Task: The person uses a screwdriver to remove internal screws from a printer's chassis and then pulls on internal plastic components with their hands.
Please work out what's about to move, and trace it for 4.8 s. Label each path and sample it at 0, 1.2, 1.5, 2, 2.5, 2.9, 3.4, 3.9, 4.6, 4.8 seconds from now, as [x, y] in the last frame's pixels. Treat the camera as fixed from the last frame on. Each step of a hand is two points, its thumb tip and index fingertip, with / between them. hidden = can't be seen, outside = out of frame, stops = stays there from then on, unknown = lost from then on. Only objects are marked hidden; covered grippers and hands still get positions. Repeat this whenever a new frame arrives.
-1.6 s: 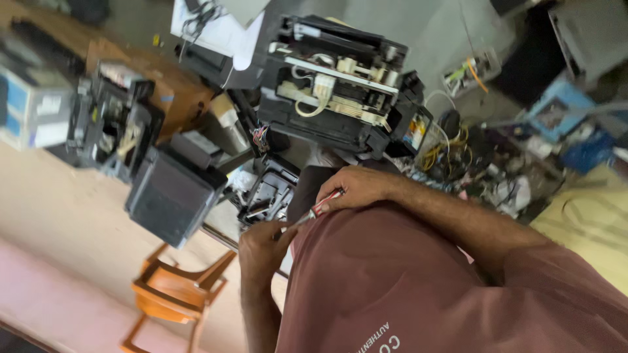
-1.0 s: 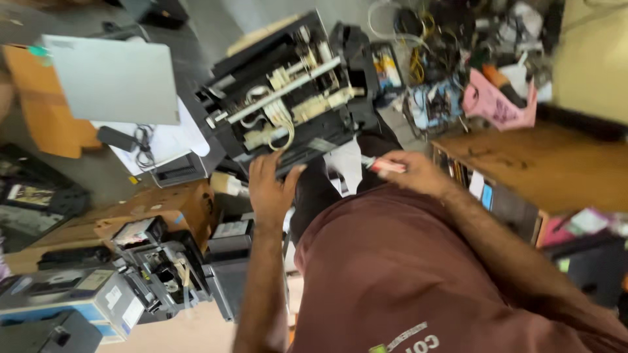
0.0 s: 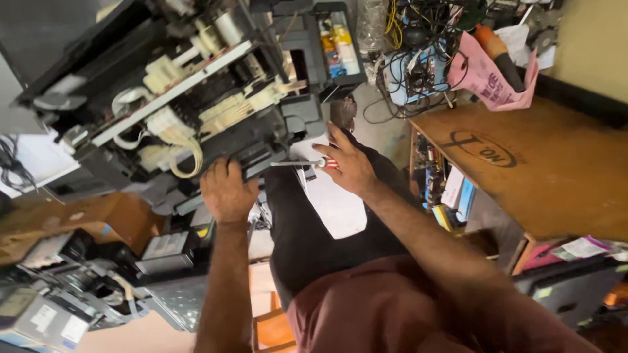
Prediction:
screwdriver with stars-and-stripes handle: [316, 164] [304, 118] [328, 171] [332, 209] [319, 255] [301, 286] [349, 206] [332, 78] [331, 56] [337, 57]
open black printer chassis: [177, 106] [174, 92] [177, 90] [152, 89] stops
left hand: [251, 173]/[233, 158] [260, 140]/[238, 140] [258, 144]/[240, 143] [267, 197]/[233, 182] [245, 298]/[228, 279] [241, 292]/[245, 279] [263, 180]/[266, 183] outside outside outside
right hand: [319, 167]/[316, 148] [308, 123]/[315, 113] [324, 183]/[330, 174] [333, 225]/[335, 207] [342, 276]/[328, 250] [339, 295]/[331, 271] [387, 222]/[392, 204] [358, 107]/[368, 100] [350, 87]/[362, 85] [351, 88]/[363, 85]

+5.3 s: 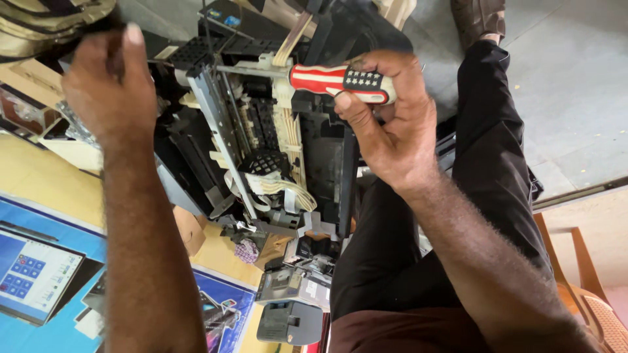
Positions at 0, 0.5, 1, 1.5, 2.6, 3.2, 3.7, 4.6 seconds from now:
screwdriver with stars-and-stripes handle: [300, 76] [300, 80] [305, 74] [307, 74] [304, 76] [295, 74] [287, 86] [293, 84]
left hand: [130, 29]/[123, 42] [125, 40]/[138, 64] [122, 36]/[137, 63] [120, 37]/[136, 62] [120, 37]/[135, 61] [120, 37]/[136, 65] [135, 43]/[143, 67] [139, 52]/[146, 67]
right hand: [342, 99]/[363, 74] [343, 101]/[366, 78] [351, 94]/[376, 70] [351, 92]/[378, 68] [350, 94]/[374, 71] [359, 84]/[375, 63] [345, 107]/[350, 84] [358, 70]/[366, 61]

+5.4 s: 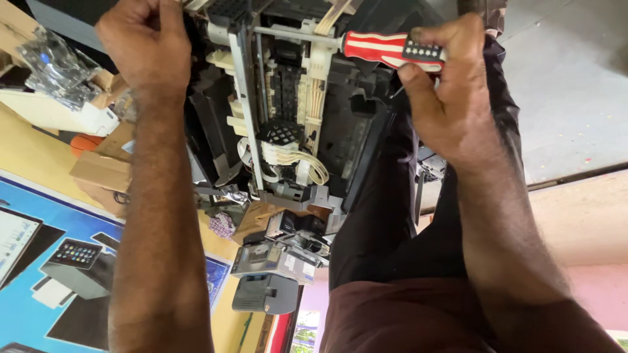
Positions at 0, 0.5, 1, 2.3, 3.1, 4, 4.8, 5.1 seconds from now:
screwdriver with stars-and-stripes handle: [349, 44] [360, 34] [424, 47] [393, 50] [385, 54] [382, 52] [386, 53] [377, 54]
open black printer chassis: [281, 108] [278, 103] [257, 93] [256, 93] [256, 93] [235, 94] [247, 94] [251, 93]
left hand: outside/[167, 15] outside/[160, 17] outside outside outside outside outside outside
right hand: [410, 47]/[427, 38] [406, 54]/[423, 33] [439, 83]/[466, 47] [406, 92]/[433, 56] [401, 85]/[422, 48] [401, 81]/[417, 65] [406, 86]/[428, 58] [396, 80]/[419, 48]

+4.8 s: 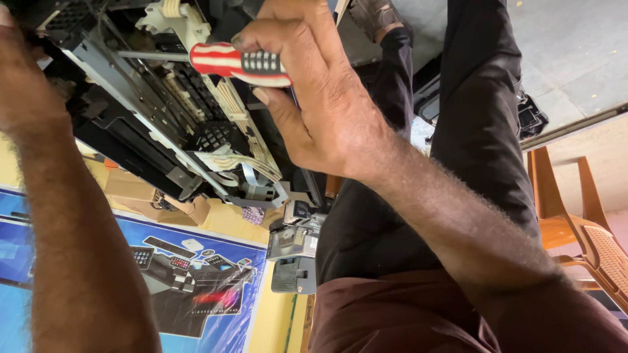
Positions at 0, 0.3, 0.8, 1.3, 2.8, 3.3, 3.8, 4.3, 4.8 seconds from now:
screwdriver with stars-and-stripes handle: [202, 58] [199, 60] [191, 54] [197, 59] [195, 66] [195, 58] [187, 54] [194, 57] [219, 59]
left hand: [8, 32]/[33, 22] [5, 24]/[33, 18] outside/[23, 13] outside/[24, 10] [4, 20]/[23, 28] [4, 19]/[26, 26] [5, 24]/[28, 30] [2, 20]/[23, 22] outside/[11, 31]
right hand: [261, 85]/[256, 51] [250, 79]/[248, 39] [259, 85]/[241, 42] [239, 106]/[241, 39] [241, 113]/[249, 46] [246, 84]/[251, 31] [246, 96]/[251, 39] [241, 82]/[241, 49] [299, 67]/[296, 59]

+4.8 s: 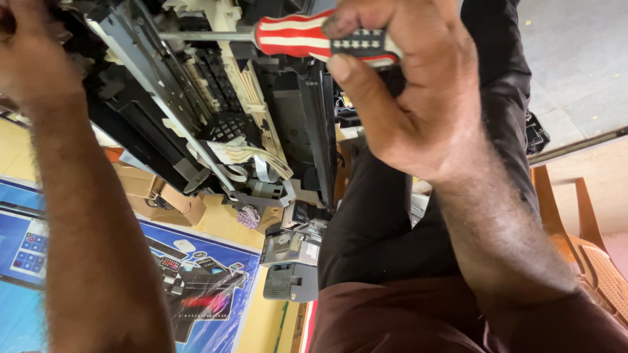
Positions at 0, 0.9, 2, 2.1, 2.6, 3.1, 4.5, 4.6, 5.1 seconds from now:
screwdriver with stars-and-stripes handle: [275, 36] outside [229, 1] [230, 1] [235, 11] [235, 8] [219, 7] [233, 9] [229, 2]
open black printer chassis: [214, 96] [212, 104] [229, 93] [227, 95] [226, 97] [218, 99] [215, 97] [215, 98] [199, 98]
left hand: outside/[34, 5] outside/[36, 9] outside/[52, 14] outside/[53, 18] outside/[60, 15] outside/[57, 14] outside/[43, 10] outside/[46, 13] outside/[30, 2]
right hand: [350, 51]/[353, 41] [352, 10]/outside [291, 14]/outside [291, 13]/outside [292, 12]/outside [291, 9]/outside outside outside outside

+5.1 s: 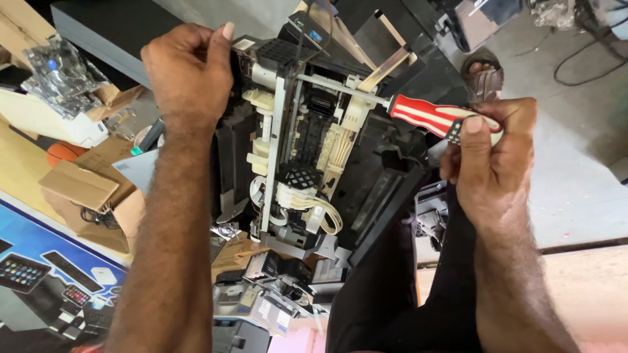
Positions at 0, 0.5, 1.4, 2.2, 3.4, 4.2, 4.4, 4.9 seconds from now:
screwdriver with stars-and-stripes handle: [398, 106] [397, 106] [404, 109] [403, 114] [415, 117] [408, 115] stops
open black printer chassis: [312, 152] [313, 148] [314, 149] [311, 147] [297, 143] [286, 141] stops
left hand: [226, 29]/[221, 42] [227, 28]/[221, 39] [231, 31]/[224, 49] [227, 30]/[209, 27] [178, 45]/[163, 35] [174, 57]/[167, 54] stops
right hand: [475, 117]/[481, 122] [460, 132]/[468, 108] [466, 134]/[477, 121] [470, 132]/[475, 124] [445, 150]/[477, 146] [446, 154]/[471, 144] [447, 154]/[471, 144] [443, 149]/[471, 144]

